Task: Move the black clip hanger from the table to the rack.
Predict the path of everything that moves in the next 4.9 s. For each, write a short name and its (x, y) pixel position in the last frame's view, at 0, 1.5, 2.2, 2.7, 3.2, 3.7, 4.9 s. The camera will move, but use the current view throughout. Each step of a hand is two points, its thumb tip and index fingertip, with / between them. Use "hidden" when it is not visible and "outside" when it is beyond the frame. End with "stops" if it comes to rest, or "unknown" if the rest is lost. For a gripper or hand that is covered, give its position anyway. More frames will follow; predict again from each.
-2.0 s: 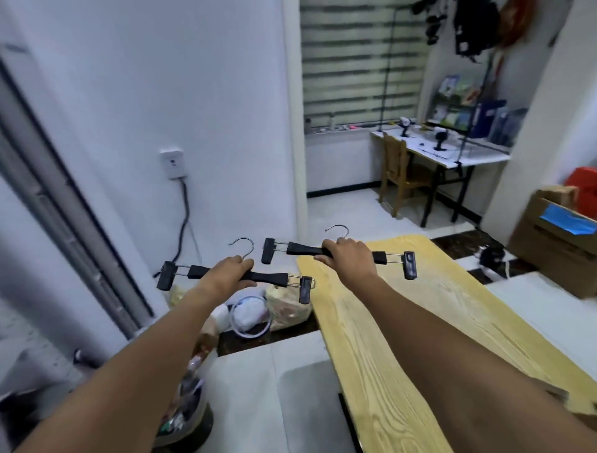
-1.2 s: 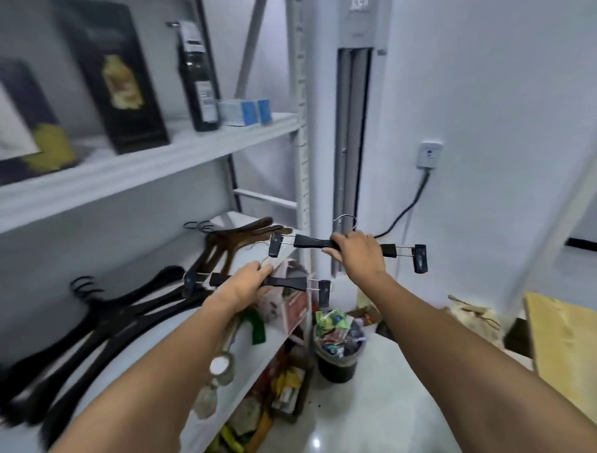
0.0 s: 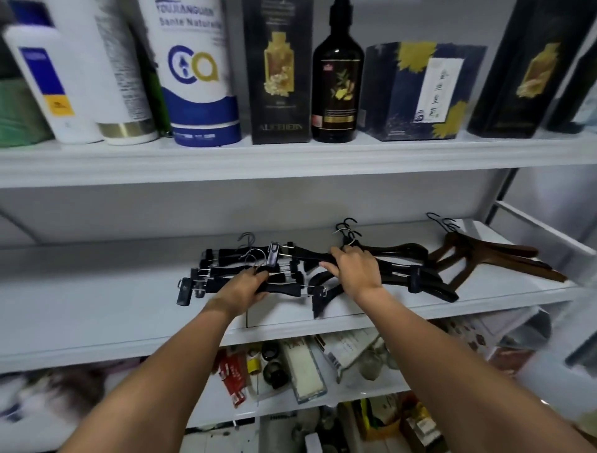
black clip hanger: (249, 286) (240, 283) (236, 283) (229, 282) (232, 281) (239, 281) (239, 275)
black clip hanger: (343, 262) (278, 248) (262, 263) (234, 283) (233, 289) (238, 291) (240, 292)
left hand: (266, 292)/(265, 279) (256, 288)/(252, 278) (204, 282)/(206, 276) (217, 280)/(218, 268) (229, 301)/(226, 274) (235, 303)/(228, 275) (256, 259)/(259, 238)
right hand: (321, 260)/(334, 252) (273, 255)/(285, 249) (254, 267)/(265, 259) (224, 294)/(235, 279) (227, 322)/(236, 298) (246, 306)/(265, 271) (272, 263)/(284, 250)

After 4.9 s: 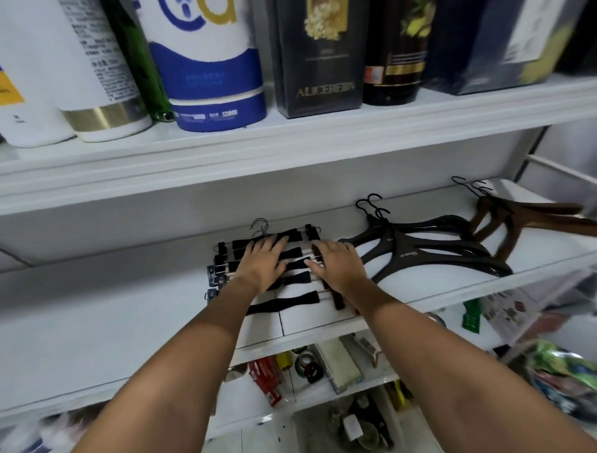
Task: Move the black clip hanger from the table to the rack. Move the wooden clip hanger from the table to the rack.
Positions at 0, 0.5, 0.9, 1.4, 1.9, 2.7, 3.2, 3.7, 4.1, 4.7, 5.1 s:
left hand: (286, 257)/(285, 232) (418, 248)/(415, 219) outside outside unknown
right hand: (306, 259)/(315, 242) (431, 246)/(443, 226) outside unknown

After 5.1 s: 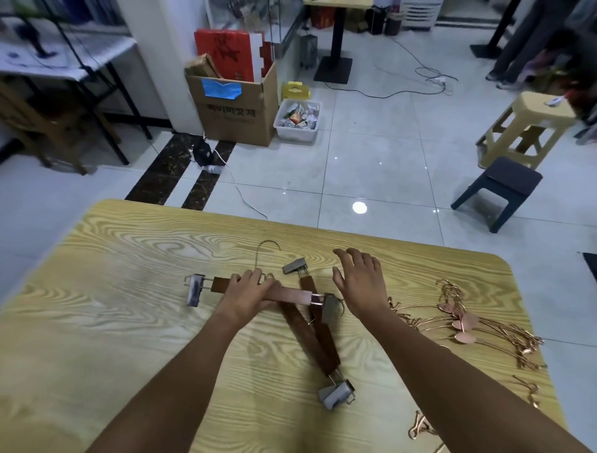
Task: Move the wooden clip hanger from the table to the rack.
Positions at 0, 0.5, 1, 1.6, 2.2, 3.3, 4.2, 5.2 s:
wooden clip hanger: (260, 290) (186, 306) (172, 320) (168, 326) (157, 323) outside hidden hidden
wooden clip hanger: (304, 334) (304, 334) (300, 325) (301, 325) (299, 315) (172, 302) hidden hidden
left hand: (273, 297)/(271, 278) (205, 309)/(198, 293) (185, 336)/(177, 320) (176, 342)/(171, 325) (166, 338)/(162, 322) outside unknown
right hand: (337, 268)/(340, 257) (305, 312)/(312, 295) (296, 358)/(310, 335) (294, 333)/(302, 306) (307, 330)/(294, 299) (118, 346)/(156, 299) unknown

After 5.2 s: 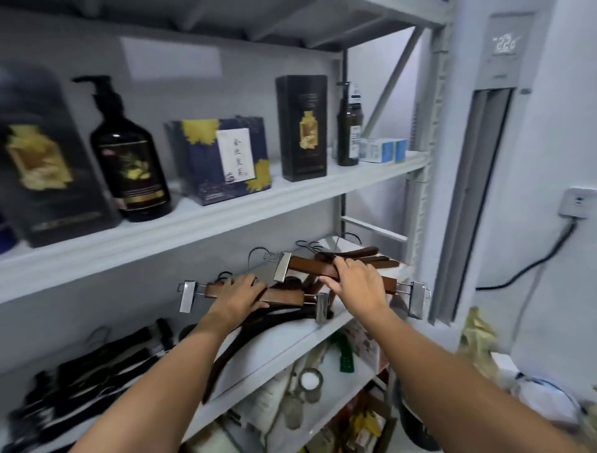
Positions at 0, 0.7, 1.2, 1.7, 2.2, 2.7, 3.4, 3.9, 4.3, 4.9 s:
wooden clip hanger: (254, 294) (54, 409) outside outside outside outside outside outside outside outside
wooden clip hanger: (343, 275) (185, 339) outside outside outside outside outside outside outside outside
left hand: (269, 301)/(264, 285) (98, 395)/(89, 365) outside outside outside outside outside outside outside outside
right hand: (319, 275)/(337, 268) (167, 352)/(195, 332) outside/(19, 381) outside outside outside outside outside outside outside

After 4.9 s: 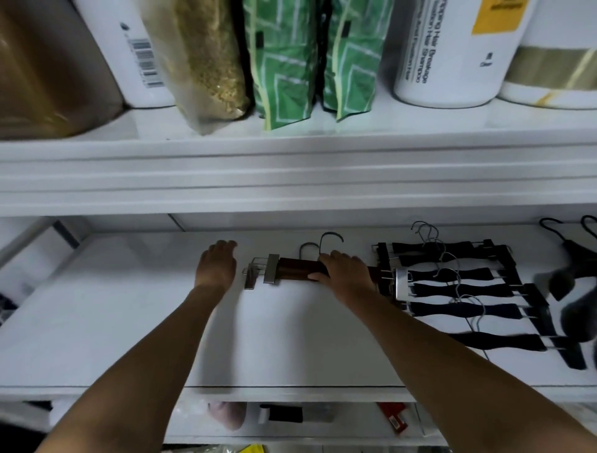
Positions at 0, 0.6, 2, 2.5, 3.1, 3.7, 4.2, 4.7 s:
wooden clip hanger: (329, 271) (309, 285) (312, 315) (312, 315) hidden hidden hidden hidden
left hand: (227, 256)/(231, 240) (282, 277)/(279, 258) (318, 262)/(320, 238) outside unknown
right hand: (309, 272)/(322, 257) (292, 289)/(302, 273) (343, 273)/(354, 248) outside unknown

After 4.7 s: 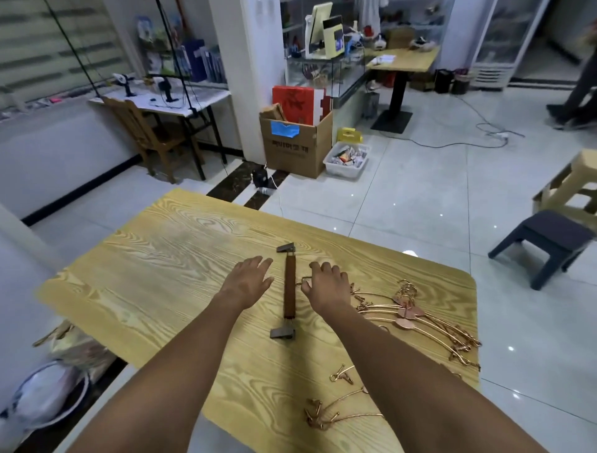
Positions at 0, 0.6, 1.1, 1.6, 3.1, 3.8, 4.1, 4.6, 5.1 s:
wooden clip hanger: (290, 287) (290, 287) (290, 283) (303, 288) (425, 331) (434, 321) (394, 284) (219, 316) outside
copper wire clip hanger: hidden hidden (384, 401) hidden (392, 415) (393, 402) (331, 362) (153, 442) outside
left hand: (272, 274)/(270, 253) (273, 260)/(276, 246) (260, 263)/(266, 253) (262, 260)/(268, 249) (402, 421)/(396, 394) (396, 399)/(390, 386) (341, 358)/(334, 351) outside outside
right hand: (305, 279)/(313, 264) (289, 286)/(301, 274) (289, 285)/(297, 281) (298, 292)/(305, 278) (405, 332)/(418, 318) (414, 321)/(425, 307) (370, 287)/(384, 273) (187, 339)/(204, 304) unknown

